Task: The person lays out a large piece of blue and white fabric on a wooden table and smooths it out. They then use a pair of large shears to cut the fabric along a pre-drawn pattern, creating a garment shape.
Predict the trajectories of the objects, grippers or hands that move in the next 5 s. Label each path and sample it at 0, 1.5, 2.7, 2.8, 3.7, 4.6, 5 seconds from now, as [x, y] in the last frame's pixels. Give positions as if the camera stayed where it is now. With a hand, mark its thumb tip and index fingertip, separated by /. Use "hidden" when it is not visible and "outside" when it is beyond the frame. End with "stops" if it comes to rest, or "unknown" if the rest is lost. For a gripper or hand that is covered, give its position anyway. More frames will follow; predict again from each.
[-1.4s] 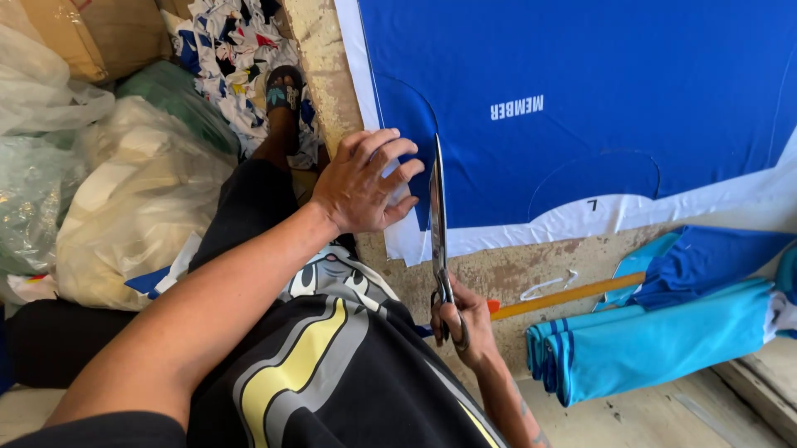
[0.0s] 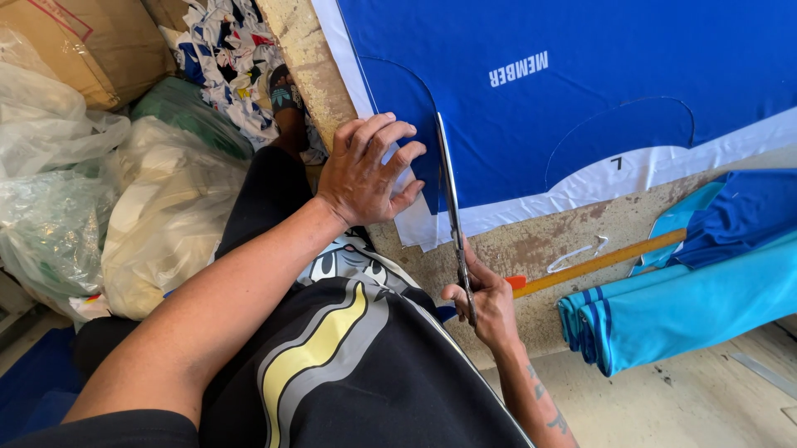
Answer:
large metal shears: [458, 243] [465, 234] [529, 159] [527, 144] [522, 83] [461, 167] [434, 208]
blue and white fabric offcut: [408, 174] [408, 174] [408, 174] [408, 174] [408, 174] [360, 163] [61, 143]
left hand: [423, 179]/[420, 148] [421, 178]/[420, 142] [418, 172]/[418, 135] [415, 171]/[417, 134] [411, 169]/[411, 133] [352, 169]/[362, 163] [171, 139]/[121, 111]
right hand: [441, 294]/[460, 247] [467, 282]/[466, 240] [556, 220]/[545, 167] [562, 205]/[547, 155] [581, 125]/[539, 79] [496, 240]/[483, 149] [427, 263]/[446, 210]

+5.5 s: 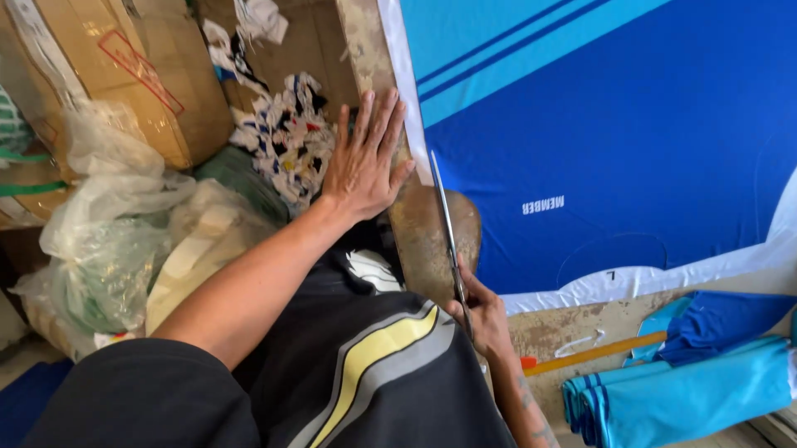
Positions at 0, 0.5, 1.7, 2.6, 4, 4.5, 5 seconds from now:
large metal shears: [451, 249] [446, 249] [431, 176] [433, 158] [396, 28] outside outside
left hand: [415, 158]/[402, 103] [421, 158]/[403, 98] [422, 155]/[414, 83] [393, 23]/outside [388, 17]/outside outside outside
right hand: [441, 303]/[458, 256] [443, 291]/[452, 246] [408, 225]/[438, 183] [419, 200]/[441, 163] [364, 63]/[410, 21] [377, 28]/outside outside

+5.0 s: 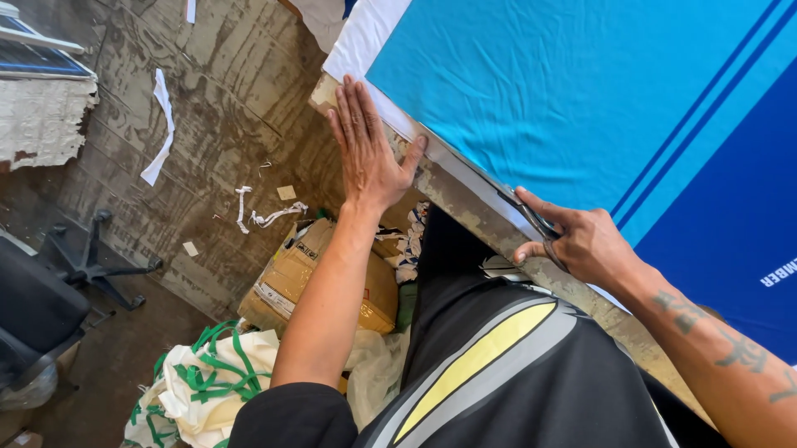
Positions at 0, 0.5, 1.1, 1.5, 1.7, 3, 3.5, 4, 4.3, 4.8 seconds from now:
large metal shears: [513, 203] [490, 184] [454, 157] [422, 133] [415, 130] hidden [340, 167] [319, 147] [327, 135] [351, 99]
left hand: [425, 137]/[358, 88] [428, 141]/[351, 87] [429, 144]/[349, 89] [422, 141]/[357, 86] [412, 141]/[360, 88] [376, 50]/outside [379, 42]/outside [362, 54]/outside [363, 55]/outside [362, 60]/outside
right hand: [521, 258]/[519, 190] [494, 239]/[502, 174] [460, 214]/[469, 155] [427, 187]/[441, 136] [414, 180]/[434, 133] unknown

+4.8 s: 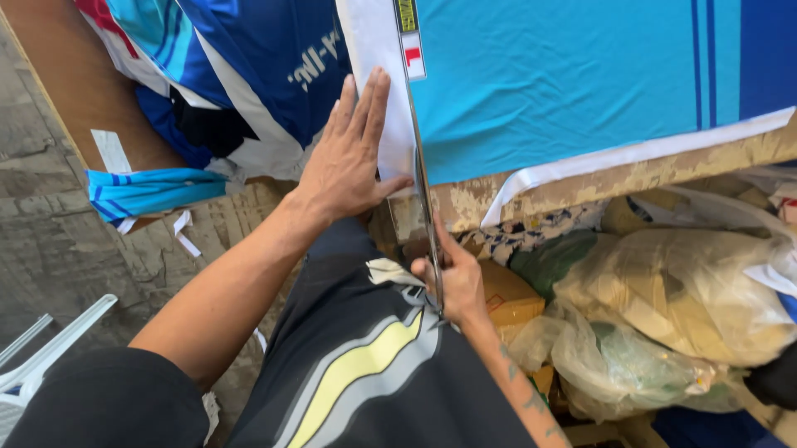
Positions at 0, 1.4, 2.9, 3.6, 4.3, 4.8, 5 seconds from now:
large metal shears: [427, 212] [411, 86] outside outside outside [572, 192] [632, 275]
wide white fabric strip: [380, 56] [380, 56] [380, 56] [380, 56] [380, 56] [414, 206] [436, 235]
left hand: [414, 183]/[383, 82] [382, 16]/outside outside outside outside [373, 221]/[388, 211] [431, 249]/[433, 253]
right hand: [414, 262]/[436, 211] [394, 136]/[424, 101] outside outside outside [536, 236]/[587, 194] [604, 291]/[639, 278]

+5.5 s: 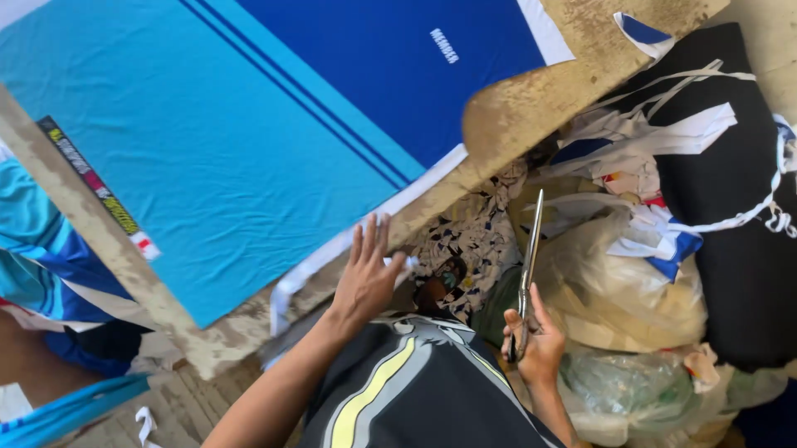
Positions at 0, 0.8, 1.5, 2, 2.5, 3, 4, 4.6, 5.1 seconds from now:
large metal shears: [526, 286] [631, 210] [572, 140] [570, 127] [555, 102] [543, 83] outside outside outside
narrow white fabric strip: [361, 227] [529, 147] hidden hidden hidden hidden hidden hidden hidden
left hand: [397, 266]/[396, 265] [536, 151]/[537, 145] [523, 84]/[524, 53] [526, 77]/[524, 49] [528, 75]/[522, 50] [528, 68]/[520, 47] [527, 18]/[515, 16] [514, 20]/[509, 31] [527, 30]/[518, 10]
right hand: [509, 314]/[536, 284] [636, 239]/[635, 209] [582, 172]/[578, 145] [575, 163]/[575, 127] [554, 140]/[560, 102] [543, 119]/[548, 86] outside outside outside

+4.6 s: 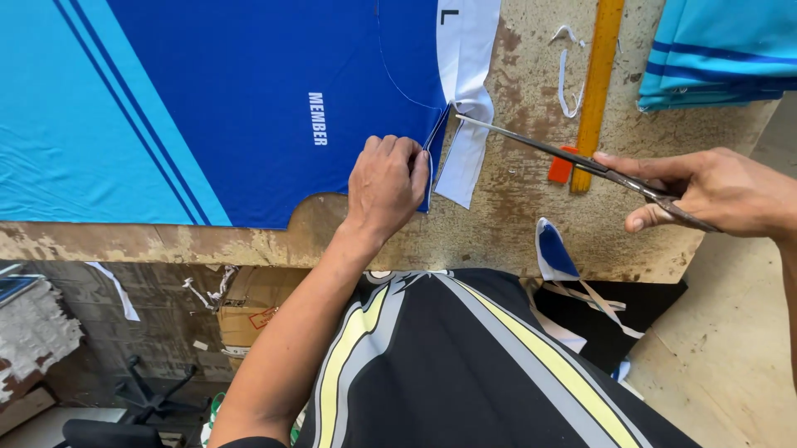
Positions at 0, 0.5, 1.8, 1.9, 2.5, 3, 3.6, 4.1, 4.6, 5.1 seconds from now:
large metal shears: [585, 163] [592, 151] [567, 114] [561, 112] [581, 109] [564, 124] [516, 162] [474, 177] [443, 184] [413, 178]
left hand: [424, 154]/[414, 158] [421, 180]/[421, 157] [430, 181]/[433, 155] [430, 181]/[433, 154] [428, 178]/[432, 153] [428, 177]/[430, 150] [428, 174]/[431, 147] [421, 194]/[420, 144] [372, 183]/[379, 148] [366, 191]/[373, 144]
right hand: [624, 231]/[601, 160] [641, 215]/[611, 142] [640, 168]/[583, 106] [634, 168]/[578, 105] [655, 162]/[601, 97] [628, 192]/[583, 116] [539, 236]/[538, 160] [471, 250]/[487, 179] [421, 250]/[455, 186] [379, 238]/[424, 184]

